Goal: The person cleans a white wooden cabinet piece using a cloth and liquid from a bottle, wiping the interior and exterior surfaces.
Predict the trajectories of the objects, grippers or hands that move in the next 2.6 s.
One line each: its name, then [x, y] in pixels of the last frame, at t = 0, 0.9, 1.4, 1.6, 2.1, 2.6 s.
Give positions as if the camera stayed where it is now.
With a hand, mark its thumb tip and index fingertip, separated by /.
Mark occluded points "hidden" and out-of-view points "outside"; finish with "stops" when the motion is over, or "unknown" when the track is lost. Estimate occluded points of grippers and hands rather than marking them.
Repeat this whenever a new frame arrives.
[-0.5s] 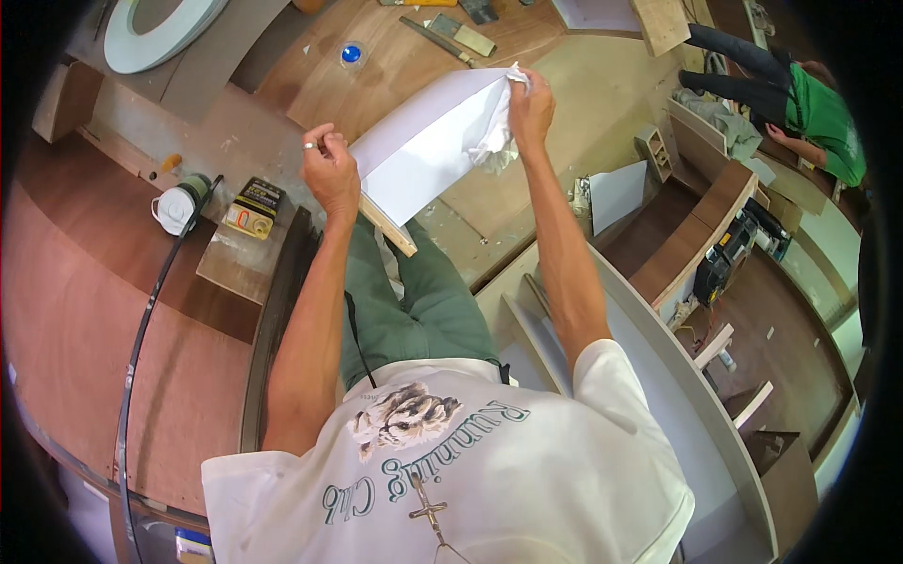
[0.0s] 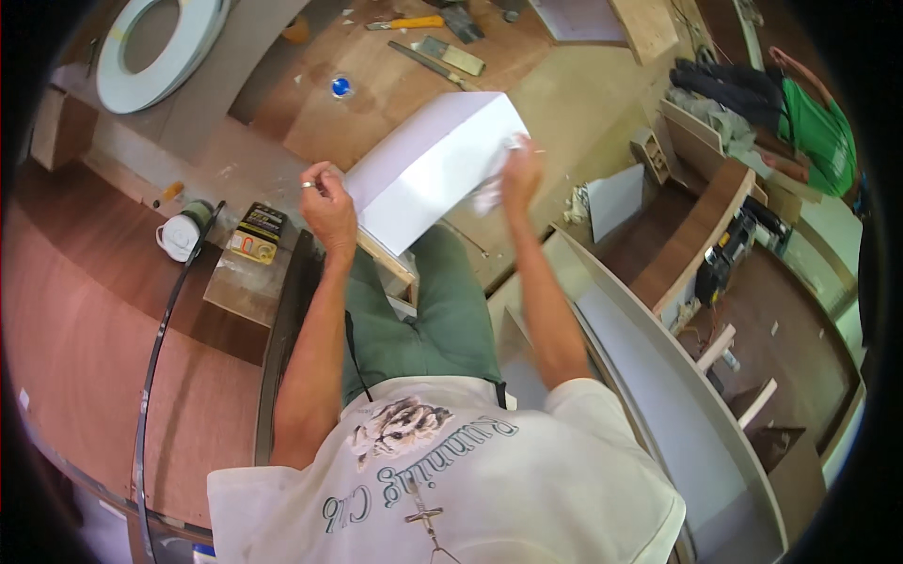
white wooden cabinet piece: [430, 169] [422, 175] [424, 167] [425, 166] [429, 158] [394, 139]
white crumpled cloth: [494, 183] [477, 247] [473, 248] [474, 247] [469, 234] [485, 176]
clear plastic bottle with blue cap: [343, 87] [343, 87] [363, 17] outside outside outside
left hand: [325, 173]/[326, 165] [336, 117]/[312, 90] [377, 32]/[353, 20] outside [378, 30]/[361, 14] [232, 138]/[276, 140]
right hand: [511, 151]/[515, 138] [455, 207]/[444, 200] [455, 206]/[445, 202] [455, 206]/[445, 205] [446, 188]/[434, 187] [472, 138]/[481, 123]

